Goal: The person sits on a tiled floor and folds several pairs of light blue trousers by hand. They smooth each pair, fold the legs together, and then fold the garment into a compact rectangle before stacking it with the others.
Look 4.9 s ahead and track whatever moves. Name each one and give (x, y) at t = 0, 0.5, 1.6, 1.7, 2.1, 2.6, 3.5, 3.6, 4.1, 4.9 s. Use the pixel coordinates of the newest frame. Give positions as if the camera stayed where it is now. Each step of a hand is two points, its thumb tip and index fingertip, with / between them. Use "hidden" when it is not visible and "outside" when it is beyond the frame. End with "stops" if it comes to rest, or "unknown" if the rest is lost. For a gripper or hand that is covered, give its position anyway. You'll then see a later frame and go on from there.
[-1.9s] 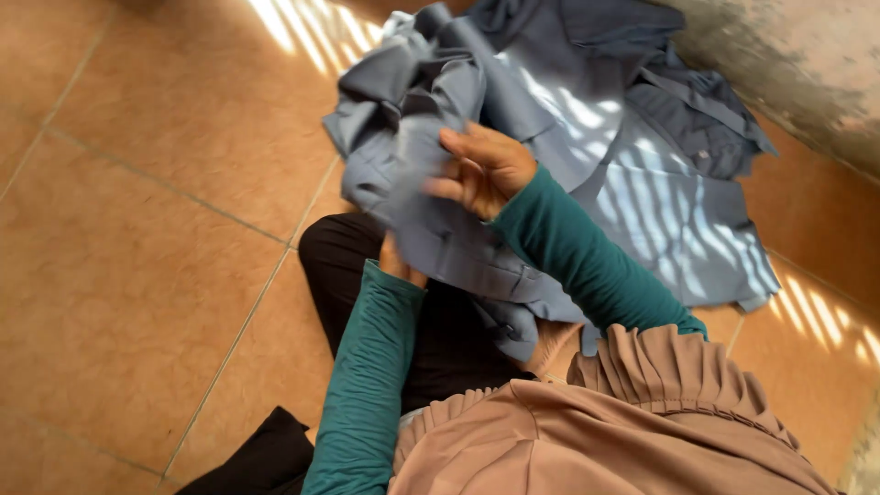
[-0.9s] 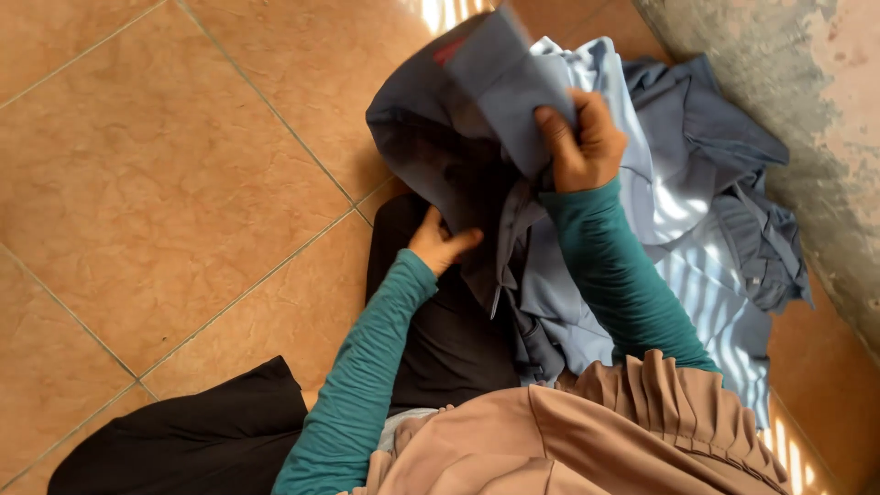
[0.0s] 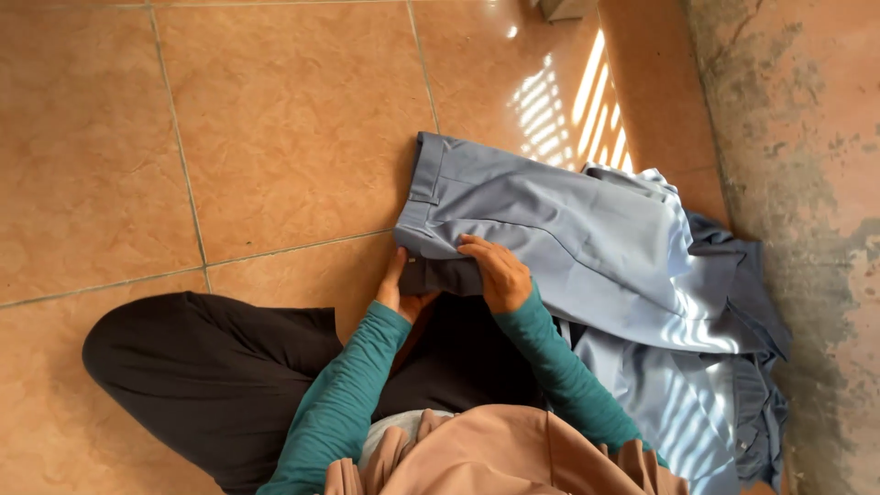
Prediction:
light blue trousers: (577, 241) (573, 244) (250, 181) (250, 178) (238, 166) (208, 190) (247, 198) (255, 198) (260, 190) (284, 188)
left hand: (401, 240)/(413, 248) (435, 225)/(403, 224) (216, 217)/(176, 186) (315, 268)/(289, 205) (263, 221)/(256, 192) (178, 245)/(158, 223) (263, 139)/(257, 137) (256, 142)/(253, 142) (254, 137)/(252, 135) (277, 121)/(269, 112)
right hand: (478, 254)/(458, 249) (449, 273)/(435, 238) (355, 226)/(354, 214) (352, 225)/(352, 213) (401, 238)/(390, 212) (448, 183)/(439, 168) (463, 178)/(477, 169) (463, 169)/(467, 161) (470, 179)/(469, 176) (456, 179)/(491, 164)

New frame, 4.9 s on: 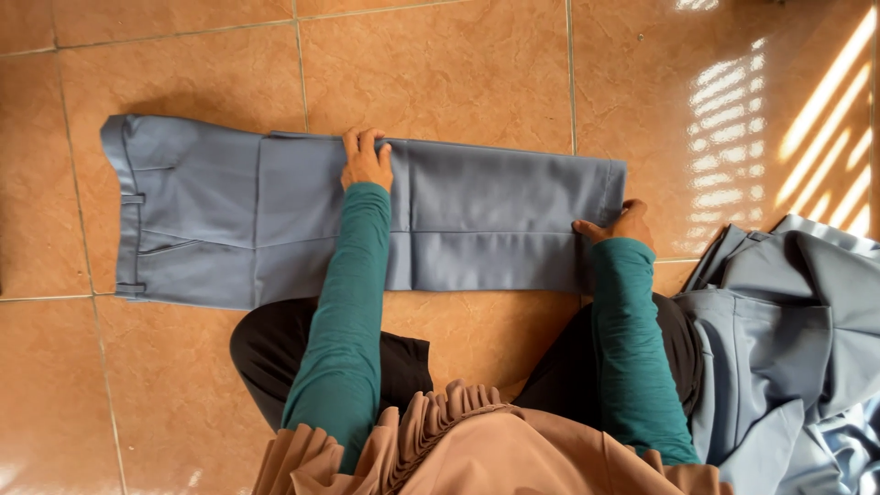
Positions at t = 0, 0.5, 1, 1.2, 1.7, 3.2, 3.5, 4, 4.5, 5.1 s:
light blue trousers: (385, 220) (422, 222) (504, 224) (442, 218) (435, 219) (476, 236) (476, 235) (445, 269) (406, 243) (454, 239)
left hand: (387, 147)/(381, 138) (468, 252)/(454, 230) (585, 238)/(590, 228) (445, 215)/(468, 211) (424, 235)/(404, 200) (448, 296)/(451, 302) (422, 277)/(381, 260) (399, 321)/(398, 301) (449, 306)/(433, 240) (453, 320)/(418, 312)
right hand: (575, 226)/(626, 210) (648, 210)/(660, 184) (751, 224)/(809, 163) (522, 254)/(564, 167) (605, 214)/(627, 191) (502, 273)/(509, 234) (490, 295)/(501, 256) (489, 340)/(468, 287) (449, 302)/(467, 279) (499, 294)/(511, 269)

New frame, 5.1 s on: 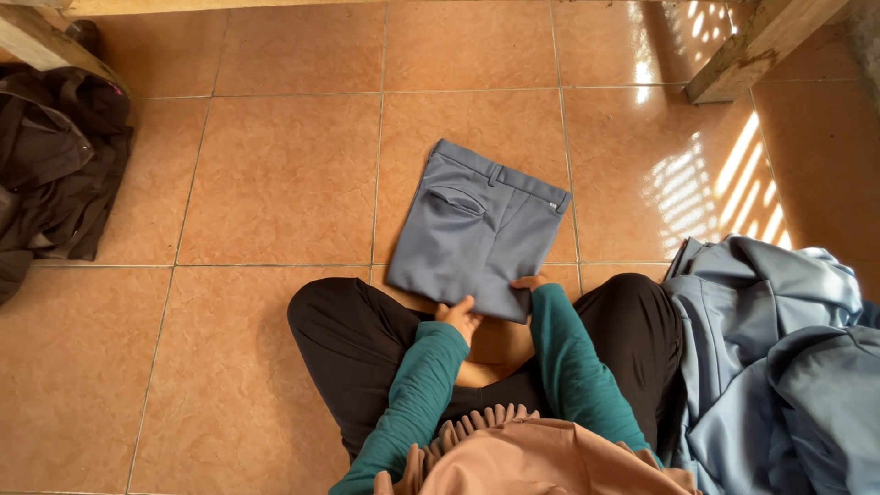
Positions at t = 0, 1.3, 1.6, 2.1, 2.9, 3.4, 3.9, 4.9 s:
light blue trousers: (478, 231) (495, 232) (495, 231) (491, 233) (417, 259) (161, 383) (186, 404) (186, 404)
left hand: (476, 290)/(442, 297) (479, 211)/(453, 213) (471, 223)/(449, 223) (524, 292)/(513, 302) (359, 307)/(359, 293) (166, 492)/(143, 485) (234, 402)/(197, 397) (434, 256)/(415, 232)
right hand: (511, 288)/(520, 274) (553, 275)/(557, 244) (554, 273)/(558, 243) (536, 282)/(564, 264) (510, 211)/(516, 194) (235, 294)/(232, 266) (289, 302)/(274, 295) (476, 257)/(480, 237)

